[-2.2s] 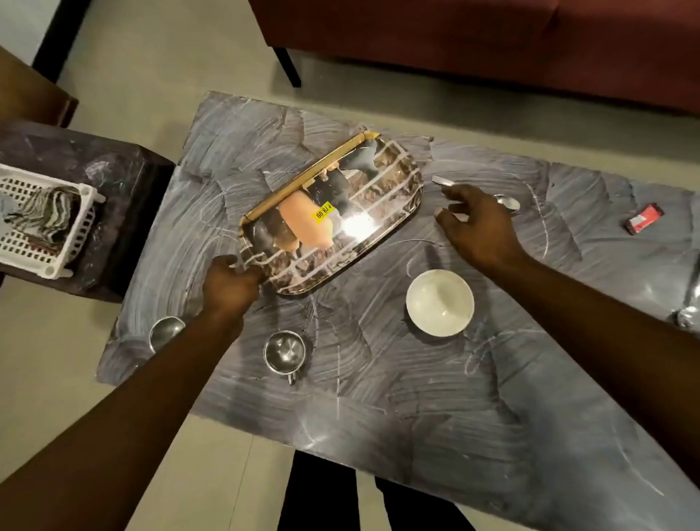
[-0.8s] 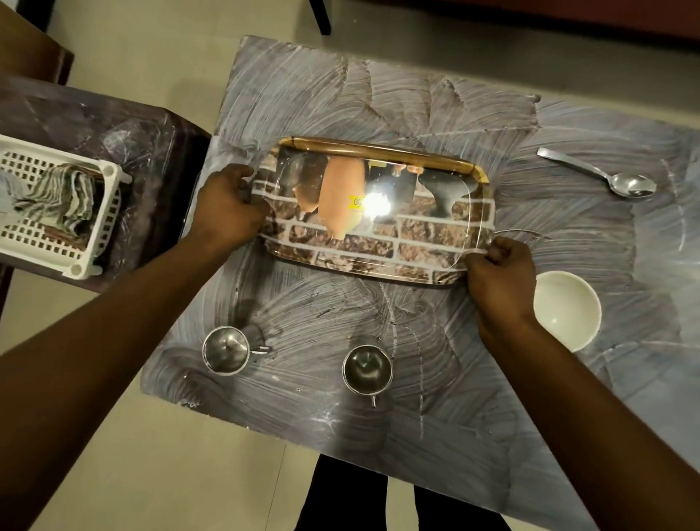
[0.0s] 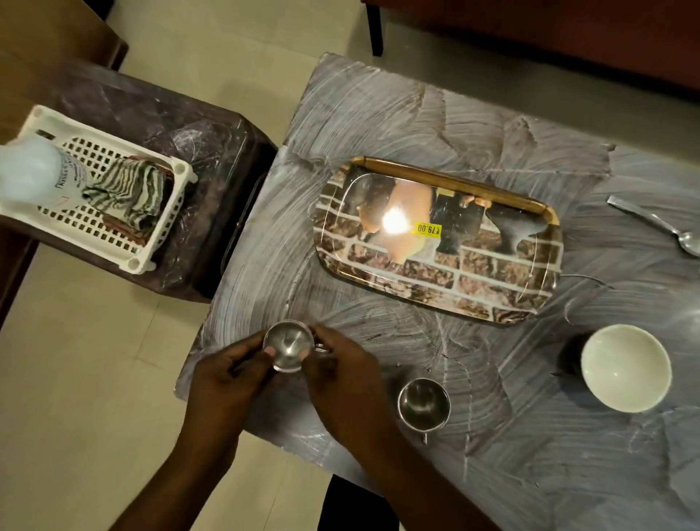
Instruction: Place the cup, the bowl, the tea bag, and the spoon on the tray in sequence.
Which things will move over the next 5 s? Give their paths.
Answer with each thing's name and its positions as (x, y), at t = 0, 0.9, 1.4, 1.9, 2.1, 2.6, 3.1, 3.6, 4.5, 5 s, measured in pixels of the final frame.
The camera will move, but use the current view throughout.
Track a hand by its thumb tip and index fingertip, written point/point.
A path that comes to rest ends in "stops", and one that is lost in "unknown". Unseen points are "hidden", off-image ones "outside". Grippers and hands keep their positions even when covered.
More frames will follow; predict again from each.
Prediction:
small steel cup: (289, 345) (378, 177) stops
small steel cup: (423, 405) (423, 405) (423, 405) (425, 381) (436, 285) (436, 194) (437, 189) stops
white bowl: (626, 368) (626, 368) (626, 368) (626, 368) (626, 368) (626, 368) (626, 368) (626, 368) (463, 291) (391, 257)
left hand: (271, 352)/(275, 330) (364, 164)/(374, 158) (377, 313)/(374, 304) (409, 375)/(403, 348) (420, 287)/(407, 269) (426, 210)/(424, 210) (429, 215)/(418, 220) (558, 345)/(550, 305) (424, 279)/(438, 263) (357, 246)/(358, 230)
right hand: (311, 351)/(298, 335) (385, 187)/(379, 206) (466, 329)/(460, 323) (436, 373)/(438, 350) (452, 279)/(447, 265) (452, 193)/(441, 202) (469, 189)/(464, 198) (664, 351)/(676, 330) (494, 297)/(481, 277) (423, 264)/(419, 249)

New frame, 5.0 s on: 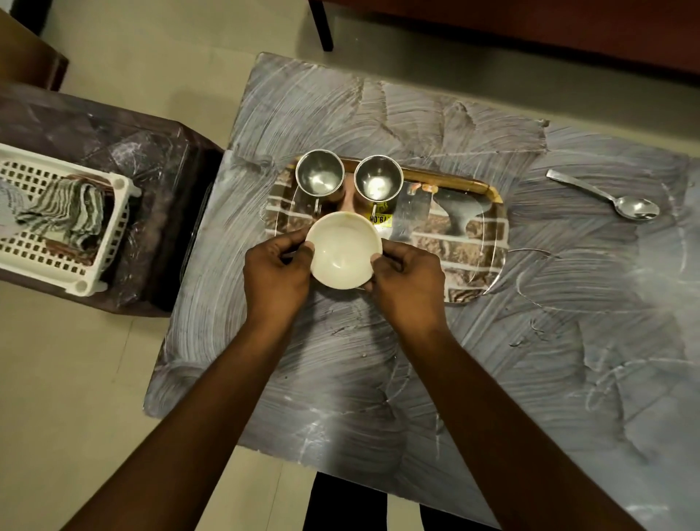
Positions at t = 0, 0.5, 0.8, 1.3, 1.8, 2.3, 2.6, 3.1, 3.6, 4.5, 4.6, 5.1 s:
red tea bag sachet: outside outside outside outside outside outside outside (589, 254) (448, 223) (428, 205) stops
left hand: (308, 244)/(308, 228) (298, 244)/(291, 227) (448, 262)/(465, 242) outside outside outside outside (563, 248)/(584, 231) (442, 252)/(446, 249) (430, 223)/(435, 232) (434, 224)/(437, 234) (619, 327)/(608, 310)
right hand: (373, 254)/(370, 240) (381, 252)/(386, 238) (496, 261)/(491, 250) outside outside outside outside (608, 267)/(591, 253) (461, 214)/(463, 205) (445, 194)/(453, 189) (453, 189)/(462, 188) (677, 315)/(676, 308)

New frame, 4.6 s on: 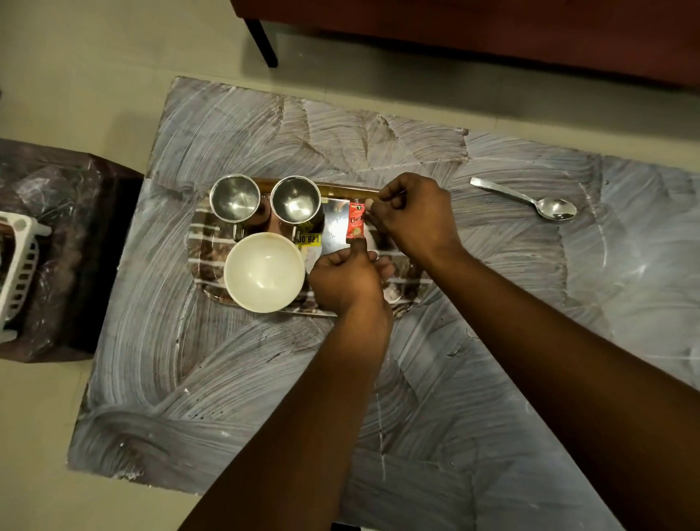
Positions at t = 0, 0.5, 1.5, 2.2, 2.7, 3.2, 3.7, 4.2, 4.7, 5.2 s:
red tea bag sachet: outside outside outside (607, 370) (408, 243) (384, 224) stops
steel spoon: (526, 198) (526, 198) (526, 198) (526, 198) (526, 198) (526, 198) (526, 198) (526, 198) (530, 198) (381, 256)
left hand: (361, 240)/(363, 251) (540, 330)/(530, 314) outside (589, 389)/(582, 371) (398, 267)/(402, 270) (378, 243)/(378, 256) (380, 242)/(378, 256) (494, 203)/(486, 181) (500, 195)/(477, 185) (367, 262)/(375, 266)
right hand: (375, 204)/(383, 202) (592, 314)/(591, 306) outside (624, 367)/(619, 368) (418, 240)/(416, 245) (399, 220)/(397, 225) (445, 231)/(443, 237) (585, 218)/(588, 223) (572, 218)/(573, 216) (431, 260)/(433, 261)

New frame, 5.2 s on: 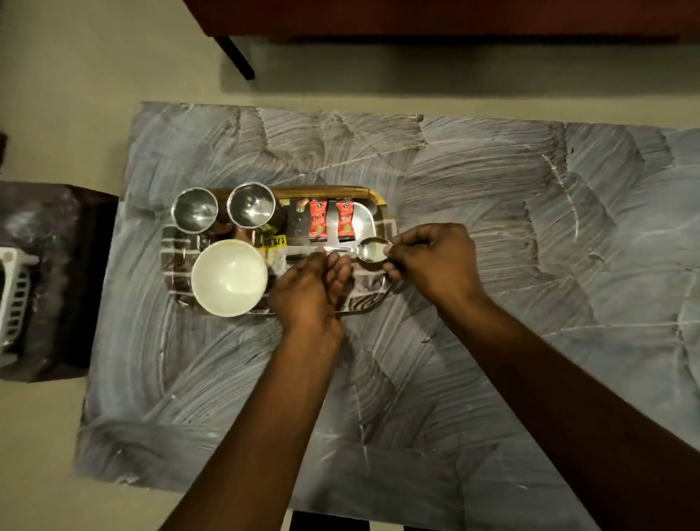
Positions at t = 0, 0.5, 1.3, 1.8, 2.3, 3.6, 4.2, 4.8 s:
steel spoon: outside outside outside outside outside (339, 277) (332, 279) (189, 225)
left hand: (329, 258)/(336, 261) (319, 258)/(325, 262) (363, 253)/(370, 264) (639, 262)/(638, 255) outside (322, 280)/(326, 285) (307, 282)/(312, 286) (242, 324)/(236, 332)
right hand: (392, 249)/(394, 250) (380, 244)/(378, 247) (447, 250)/(450, 259) outside outside (392, 271)/(392, 267) (381, 272)/(376, 265) (394, 262)/(397, 253)

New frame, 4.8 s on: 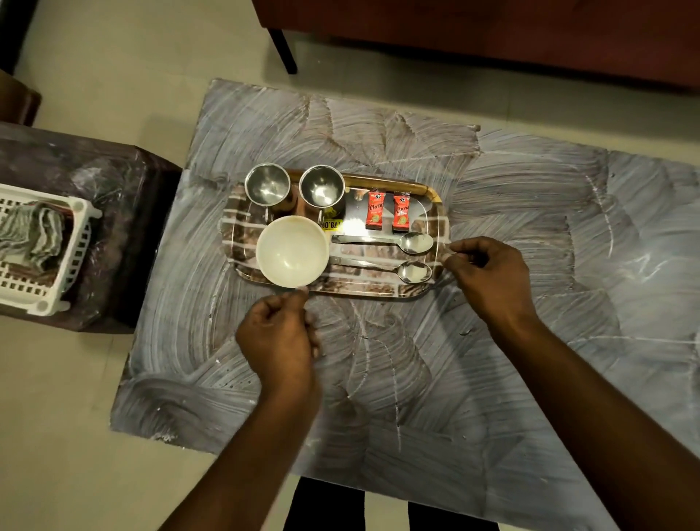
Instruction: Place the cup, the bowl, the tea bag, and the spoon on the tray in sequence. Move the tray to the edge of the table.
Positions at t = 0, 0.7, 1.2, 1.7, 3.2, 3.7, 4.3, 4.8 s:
patterned serving tray: (335, 234) (341, 235) (281, 213) (225, 238) stops
left hand: (307, 294)/(303, 300) (230, 238)/(234, 224) (157, 278)/(154, 267) (163, 347)/(162, 339) outside outside outside outside
right hand: (449, 254)/(451, 247) (438, 244)/(437, 232) (383, 154)/(369, 143) (264, 138)/(244, 133) outside outside outside outside/(27, 205)

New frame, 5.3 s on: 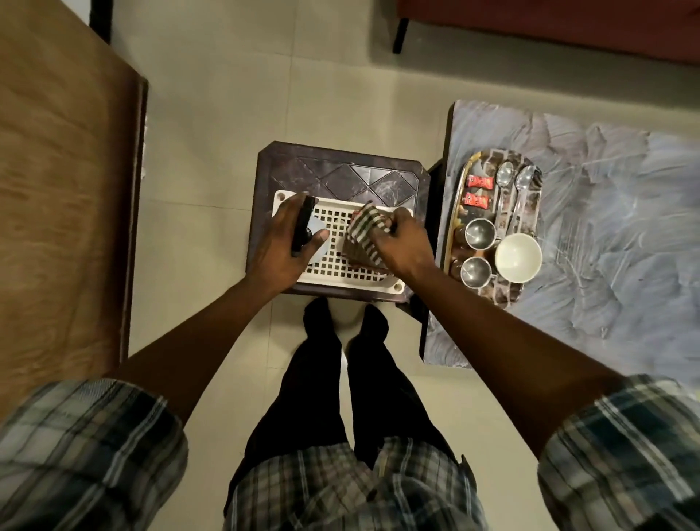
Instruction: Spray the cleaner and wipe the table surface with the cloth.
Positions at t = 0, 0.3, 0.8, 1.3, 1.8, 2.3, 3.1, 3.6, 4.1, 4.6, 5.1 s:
spray bottle with black nozzle: (310, 235) (340, 228) (588, 296) outside outside outside outside outside outside outside outside
green and white striped cloth: (370, 232) (423, 230) (652, 329) outside outside outside outside outside outside outside outside
left hand: (330, 226)/(313, 195) (368, 197)/(365, 170) outside outside outside outside outside outside outside outside outside
right hand: (379, 227)/(385, 227) (427, 236)/(428, 223) (695, 354)/(661, 321) outside outside outside outside outside outside outside outside

